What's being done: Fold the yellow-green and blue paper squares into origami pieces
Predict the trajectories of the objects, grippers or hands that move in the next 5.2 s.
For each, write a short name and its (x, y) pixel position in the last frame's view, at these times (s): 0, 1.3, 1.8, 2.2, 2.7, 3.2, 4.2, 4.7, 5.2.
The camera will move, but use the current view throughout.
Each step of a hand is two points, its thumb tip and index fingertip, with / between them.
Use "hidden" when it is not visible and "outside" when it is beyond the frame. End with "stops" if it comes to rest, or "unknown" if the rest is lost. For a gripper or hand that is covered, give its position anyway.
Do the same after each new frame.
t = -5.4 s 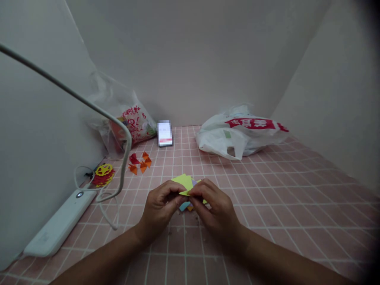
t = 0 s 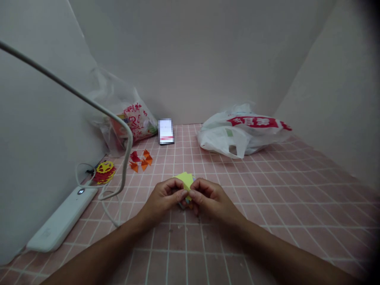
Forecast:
right hand: (188, 189)/(192, 198) (190, 191)/(195, 196) (190, 188)/(192, 193) (191, 186)/(195, 195) (189, 187)/(194, 194) (192, 181)/(192, 190) (190, 186)/(193, 193) (187, 191)/(193, 195) (189, 191)/(195, 196)

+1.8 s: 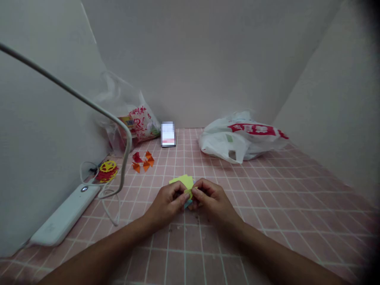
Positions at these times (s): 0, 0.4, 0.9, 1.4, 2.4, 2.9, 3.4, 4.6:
right hand: (191, 189)/(193, 195) (192, 188)/(195, 197) (190, 189)/(194, 196) (193, 183)/(193, 192) (191, 188)/(193, 195) (187, 192)/(193, 197) (190, 192)/(195, 198) (190, 198)/(193, 205)

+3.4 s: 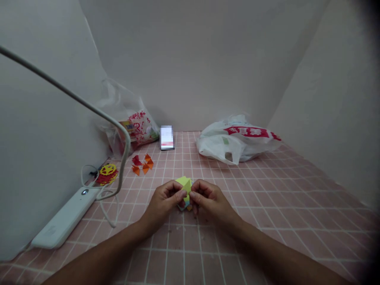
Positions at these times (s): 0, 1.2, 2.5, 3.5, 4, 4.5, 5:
folded yellow-green paper: (188, 188) (187, 199) (188, 191) (190, 196) (190, 191) stops
left hand: (188, 191)/(185, 195) (186, 193)/(183, 198) (190, 196)/(186, 203) (194, 199)/(187, 207) (191, 195)/(186, 203) (189, 194)/(183, 201) (188, 192)/(183, 198)

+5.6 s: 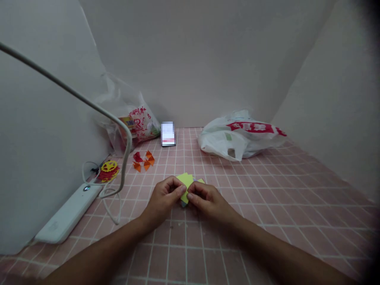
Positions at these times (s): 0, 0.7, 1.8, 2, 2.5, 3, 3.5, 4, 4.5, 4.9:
folded yellow-green paper: (185, 196) (183, 197) (188, 187) (188, 186) (189, 187) stops
left hand: (189, 187)/(183, 192) (186, 183)/(182, 195) (188, 187)/(183, 184) (189, 187)/(183, 186) (189, 189)/(184, 187) (188, 188)/(186, 187) (190, 189)/(187, 189) stops
right hand: (187, 196)/(191, 202) (184, 198)/(190, 206) (191, 185)/(191, 196) (191, 185)/(192, 196) (191, 184)/(191, 192) (192, 186)/(190, 192) (191, 187)/(190, 193) (190, 187)/(189, 191) (190, 191)/(193, 195) (191, 192)/(192, 195)

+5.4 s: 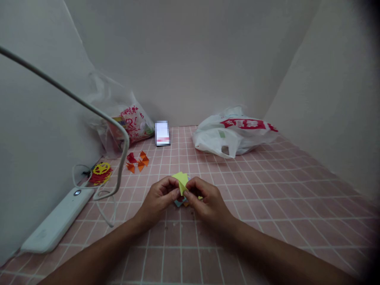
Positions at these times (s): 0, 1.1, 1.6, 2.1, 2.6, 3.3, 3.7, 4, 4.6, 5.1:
folded yellow-green paper: (182, 188) (182, 189) (183, 188) (183, 188) (184, 187) (184, 187) (184, 188) (183, 187) (181, 197) (185, 193)
left hand: (184, 190)/(181, 190) (184, 192)/(181, 192) (184, 191)/(179, 193) (185, 192)/(179, 190) (184, 191)/(183, 190) (182, 189)/(183, 191) (185, 193)/(183, 190) (184, 190)/(180, 184) (183, 190)/(178, 195) (187, 192)/(181, 200)
right hand: (184, 192)/(186, 196) (182, 192)/(188, 195) (183, 191)/(188, 196) (185, 191)/(189, 196) (186, 191)/(189, 196) (184, 191)/(188, 195) (187, 192)/(190, 198) (184, 191)/(186, 199) (180, 196)/(185, 204) (184, 187)/(188, 195)

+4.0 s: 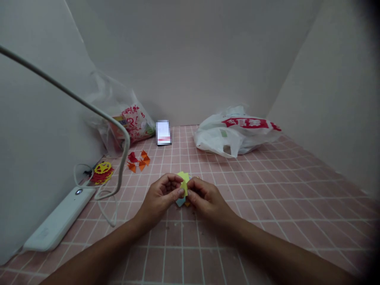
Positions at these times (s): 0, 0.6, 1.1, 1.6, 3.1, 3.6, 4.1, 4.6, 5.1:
folded yellow-green paper: (185, 187) (182, 196) (186, 193) (187, 194) (182, 183) (179, 182) (178, 180) (176, 179) (171, 178)
left hand: (185, 190)/(181, 183) (184, 189)/(179, 194) (189, 191)/(183, 199) (192, 198)/(184, 206) (183, 186)/(180, 189) (181, 184)/(178, 188) (180, 183)/(177, 186) (178, 181)/(176, 184) (174, 178)/(172, 180)
right hand: (185, 191)/(187, 198) (181, 195)/(187, 203) (186, 186)/(189, 195) (186, 187)/(193, 200) (188, 190)/(190, 189) (188, 191)/(186, 186) (188, 191)/(182, 180) (188, 194)/(174, 183) (187, 198)/(173, 181)

